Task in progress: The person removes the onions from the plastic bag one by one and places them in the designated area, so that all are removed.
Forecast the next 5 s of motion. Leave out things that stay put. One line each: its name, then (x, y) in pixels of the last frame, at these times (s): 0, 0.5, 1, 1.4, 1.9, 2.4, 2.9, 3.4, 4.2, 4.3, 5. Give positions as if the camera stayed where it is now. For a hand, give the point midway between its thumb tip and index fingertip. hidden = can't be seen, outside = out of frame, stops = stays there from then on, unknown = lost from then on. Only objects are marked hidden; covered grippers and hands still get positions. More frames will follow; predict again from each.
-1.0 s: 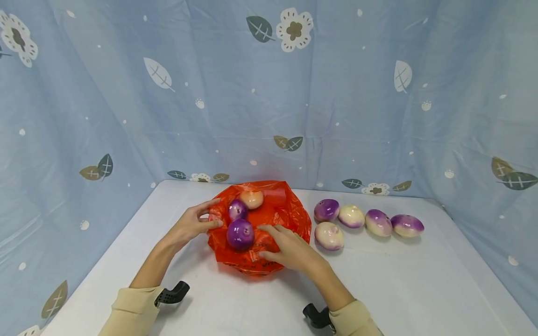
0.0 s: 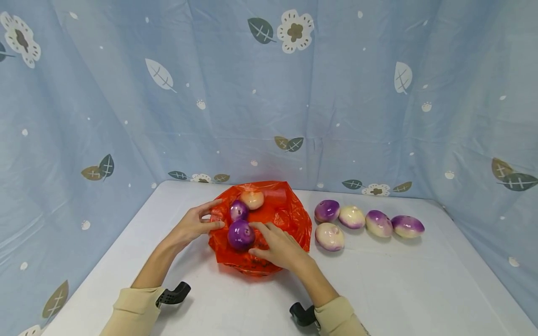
purple onion: (240, 235) (240, 235) (241, 235) (242, 235) (257, 237) (282, 234) (303, 231) (325, 225) (340, 222) (342, 222) (357, 230)
right hand: (246, 240) (243, 237) (239, 236) (238, 236) (254, 238) (279, 236) (306, 235) (327, 229) (343, 227) (344, 227) (357, 232)

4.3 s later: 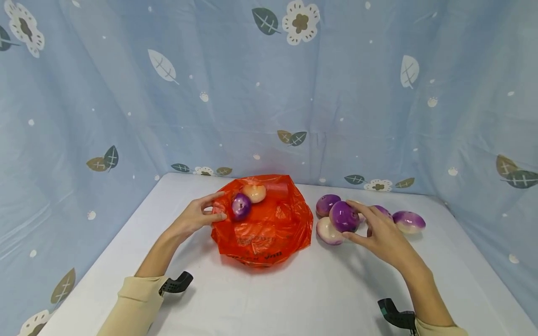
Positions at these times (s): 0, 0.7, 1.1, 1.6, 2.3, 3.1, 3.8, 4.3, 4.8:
purple onion: (344, 217) (358, 225) (358, 229) (360, 234) (363, 238) (358, 234) stops
right hand: (346, 222) (359, 228) (358, 231) (360, 233) (363, 238) (359, 233) (362, 232) (364, 228) (365, 225)

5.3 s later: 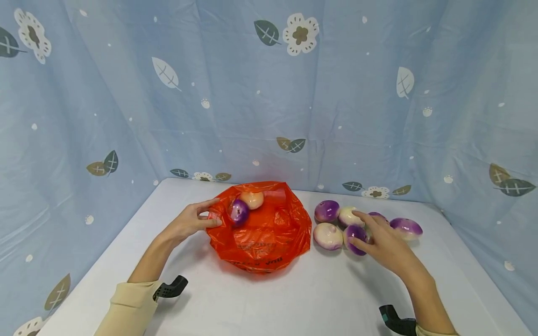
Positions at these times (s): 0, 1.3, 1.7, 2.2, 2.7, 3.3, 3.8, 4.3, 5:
right hand: (351, 229) (290, 240) (277, 239) (268, 235) (263, 230) (245, 224) (236, 217) stops

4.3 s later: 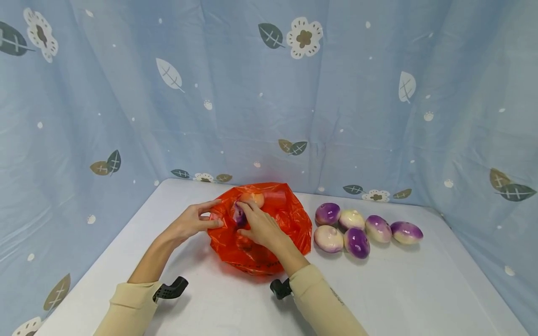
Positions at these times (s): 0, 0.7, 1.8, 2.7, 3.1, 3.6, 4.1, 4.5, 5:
purple onion: (240, 215) (241, 214) (257, 224) (289, 222) (306, 223) (324, 223) (341, 222) (358, 222) (374, 226)
right hand: (234, 219) (234, 216) (252, 223) (285, 221) (303, 224) (321, 225) (340, 226) (359, 223) (375, 227)

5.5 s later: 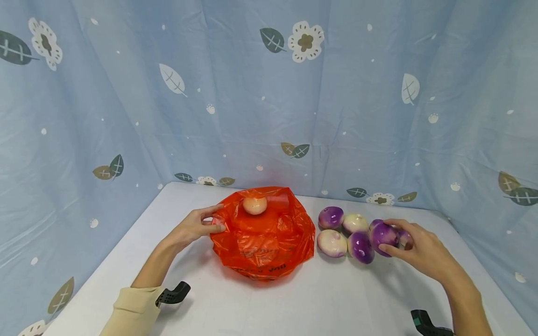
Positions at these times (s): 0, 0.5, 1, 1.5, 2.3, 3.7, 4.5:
purple onion: (385, 239) (389, 247) (389, 255) (390, 258) stops
right hand: (384, 238) (387, 246) (387, 253) (386, 254) (389, 255) (394, 255) (392, 242)

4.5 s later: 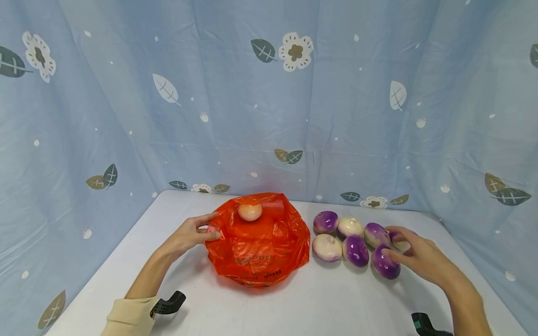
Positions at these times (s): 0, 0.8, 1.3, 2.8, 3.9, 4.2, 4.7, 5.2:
right hand: (385, 244) (369, 241) (351, 244) (295, 242) (269, 238) (264, 236) (256, 234) (250, 222)

